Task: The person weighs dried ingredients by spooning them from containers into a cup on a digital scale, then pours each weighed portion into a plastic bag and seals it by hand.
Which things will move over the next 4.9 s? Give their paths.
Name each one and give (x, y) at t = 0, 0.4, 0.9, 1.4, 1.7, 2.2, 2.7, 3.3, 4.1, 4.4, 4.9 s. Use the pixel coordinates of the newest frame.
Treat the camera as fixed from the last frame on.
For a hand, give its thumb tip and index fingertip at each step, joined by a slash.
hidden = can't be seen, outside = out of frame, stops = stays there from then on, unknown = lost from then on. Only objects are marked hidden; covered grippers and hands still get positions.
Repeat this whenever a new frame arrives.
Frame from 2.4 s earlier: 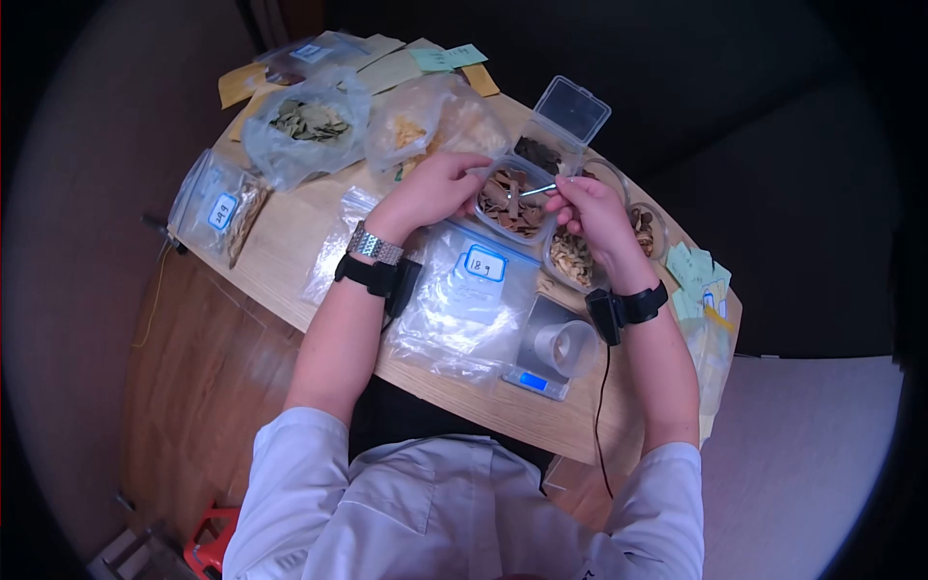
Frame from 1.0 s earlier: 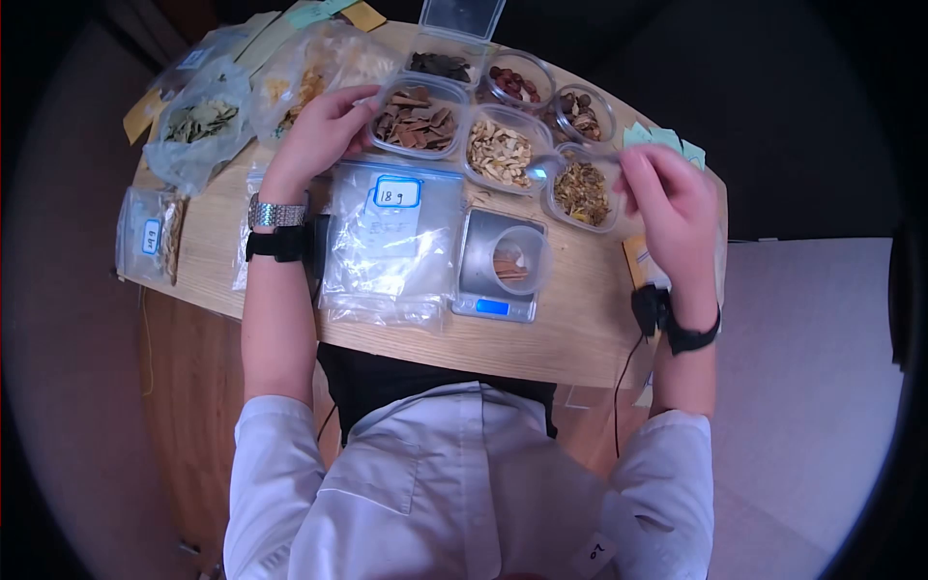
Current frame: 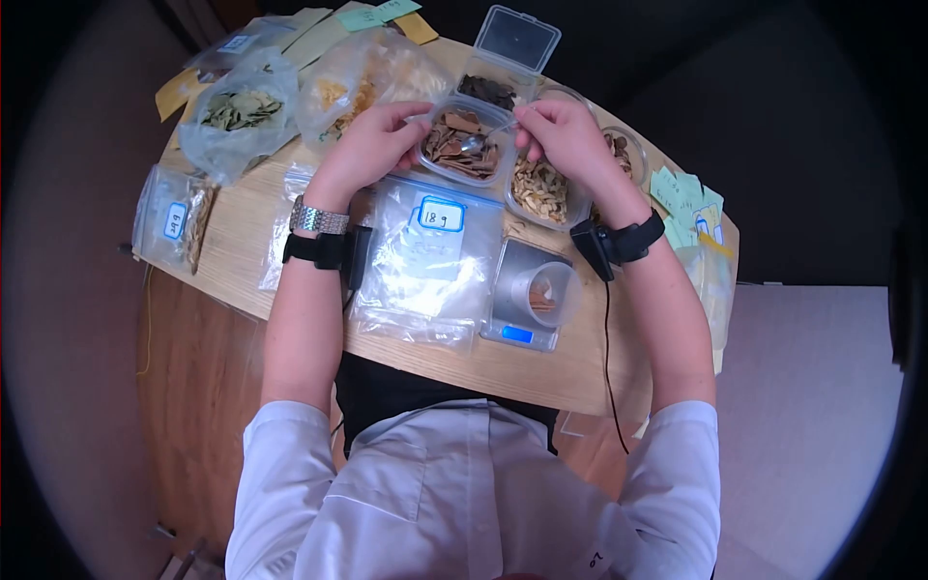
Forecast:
small metal spoon: (500, 128) (514, 125) (502, 129) (491, 131) (492, 127) (516, 118) (604, 258) (517, 118) (492, 135) (491, 132) (496, 128)
right hand: (514, 109)/(516, 131) (527, 111)/(535, 128) (522, 109)/(516, 132) (508, 116)/(500, 138) (512, 111)/(503, 131) (547, 103)/(536, 122) (641, 249)/(633, 253) (537, 108)/(535, 109) (511, 111)/(510, 133) (508, 112)/(505, 136) (516, 109)/(510, 130)

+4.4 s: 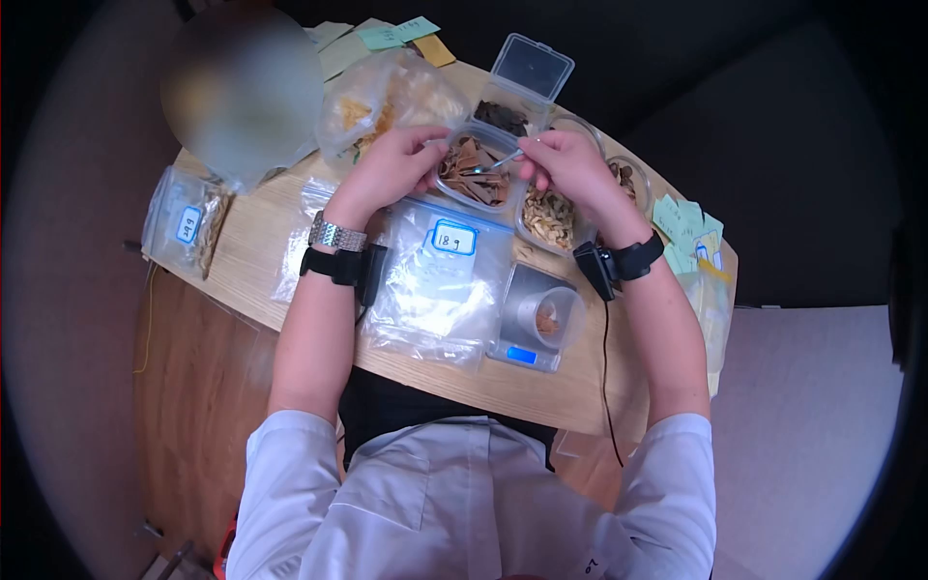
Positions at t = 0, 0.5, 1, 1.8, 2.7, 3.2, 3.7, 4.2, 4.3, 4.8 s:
small metal spoon: (505, 159) (509, 155) (521, 148) (610, 234) (508, 153) (513, 148) (540, 145) (613, 274) (618, 261) (531, 151)
right hand: (522, 141)/(518, 163) (530, 138)/(523, 158) (543, 134)/(534, 154) (646, 228)/(634, 231) (521, 138)/(518, 156) (532, 133)/(525, 153) (568, 132)/(554, 148) (644, 270)/(635, 274) (657, 258)/(646, 260) (549, 133)/(553, 135)

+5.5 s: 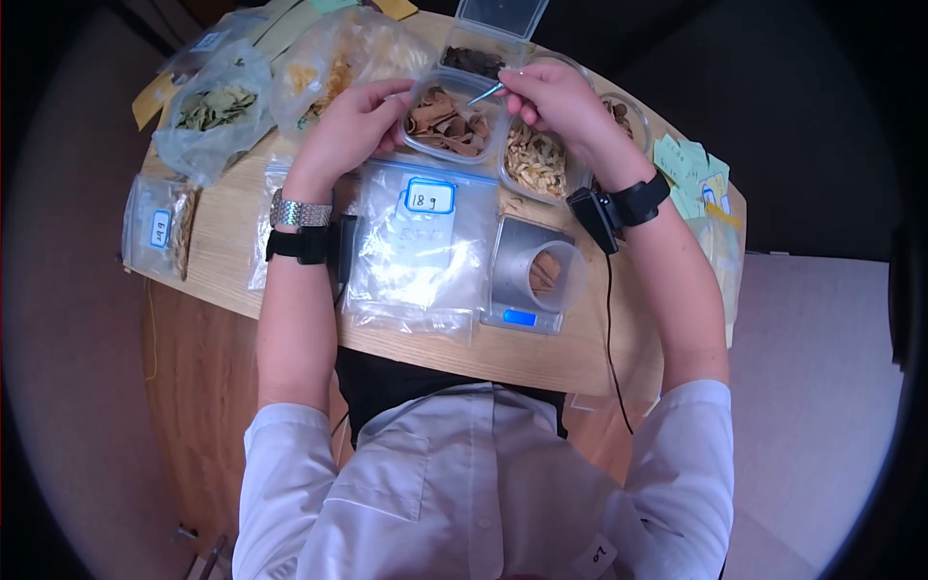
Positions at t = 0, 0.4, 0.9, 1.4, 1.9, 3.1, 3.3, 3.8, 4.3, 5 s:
small metal spoon: (490, 91) (476, 97) (493, 91) (607, 223) (509, 88) (467, 102) (470, 98) (466, 98) (521, 85) (638, 207)
right hand: (501, 76)/(498, 97) (497, 75)/(493, 95) (525, 72)/(517, 94) (648, 218)/(643, 218) (531, 70)/(533, 70) (482, 78)/(483, 103) (492, 75)/(495, 99) (485, 78)/(479, 100) (553, 69)/(541, 88) (682, 205)/(668, 203)

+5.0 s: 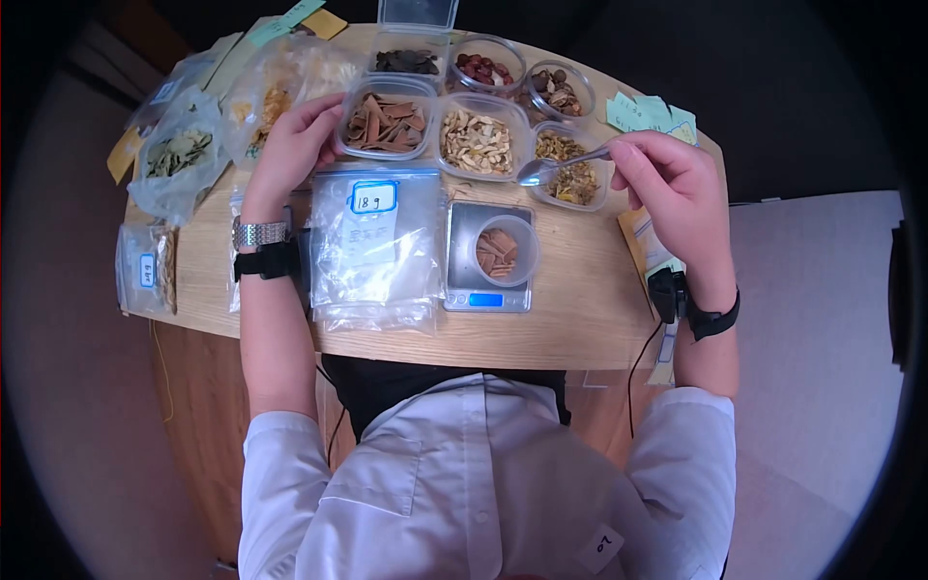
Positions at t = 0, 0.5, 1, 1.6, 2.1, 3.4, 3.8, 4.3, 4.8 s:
small metal spoon: (570, 162) (527, 137) (452, 90) (415, 108) (427, 100) (414, 78) (422, 93) (430, 80) (424, 88)
right hand: (615, 148)/(603, 151) (572, 121)/(562, 124) (477, 70)/(485, 84) (427, 80)/(435, 104) (444, 69)/(450, 95) (419, 66)/(438, 75) (428, 71)/(443, 89) (451, 52)/(451, 76) (436, 62)/(445, 81)

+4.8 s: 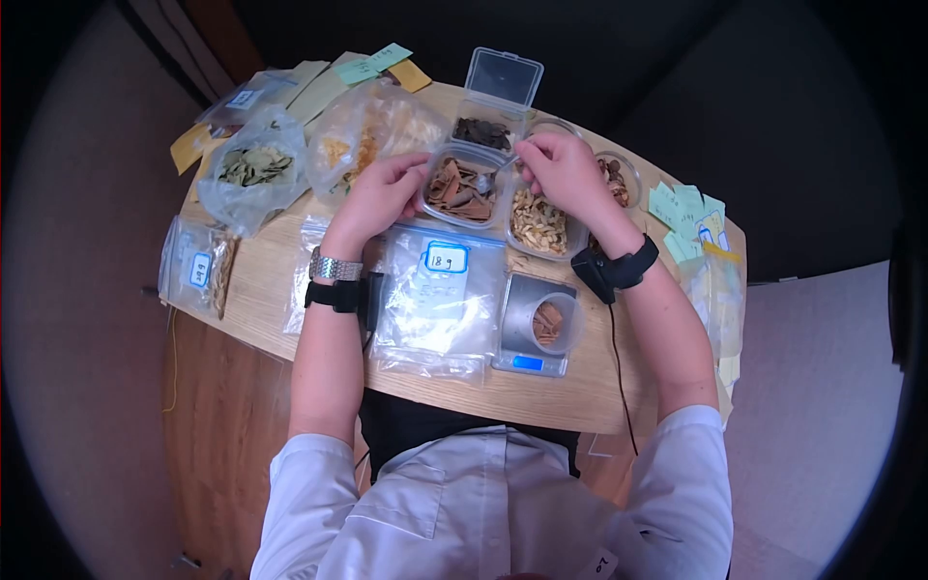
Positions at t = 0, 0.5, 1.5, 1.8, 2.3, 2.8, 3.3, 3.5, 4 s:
small metal spoon: (503, 165) (494, 167) (608, 273) (625, 265) (597, 258) (628, 243) (616, 245) (621, 252) (623, 257)
left hand: (424, 171)/(433, 162) (424, 171)/(432, 163) (425, 170)/(433, 164) (427, 171)/(434, 164) (419, 158)/(425, 150) (417, 155)/(427, 152) (433, 171)/(432, 157) (482, 207)/(487, 190) (464, 335)/(471, 328)
right hand: (518, 144)/(521, 162) (511, 142)/(510, 166) (642, 252)/(633, 272) (665, 264)/(652, 269) (637, 257)/(625, 262) (662, 250)/(650, 255) (650, 255)/(647, 261) (666, 267)/(658, 273) (637, 365)/(632, 361)

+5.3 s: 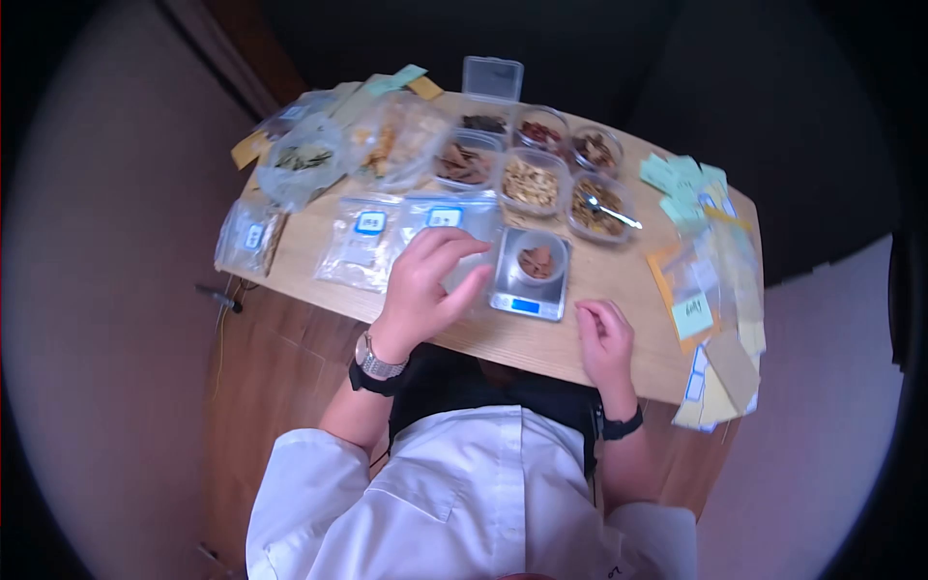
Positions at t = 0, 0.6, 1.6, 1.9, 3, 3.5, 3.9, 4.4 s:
small clear zip bag with blue label: (360, 244) (328, 255) (477, 377) (492, 386) (477, 391) (476, 384) (481, 403) (473, 411)
left hand: (483, 273)/(481, 249) (311, 249)/(309, 251) (464, 431)/(454, 412) (486, 430)/(475, 426) (469, 422)/(452, 431) (434, 396)/(425, 362) (449, 390)/(465, 353) (456, 394)/(454, 381)
right hand: (583, 311)/(580, 308) (591, 310)/(586, 308) (512, 400)/(516, 398) (497, 428)/(505, 420) (484, 422)/(493, 423) (509, 389)/(510, 398) (502, 406)/(504, 411) (500, 399)/(503, 405)

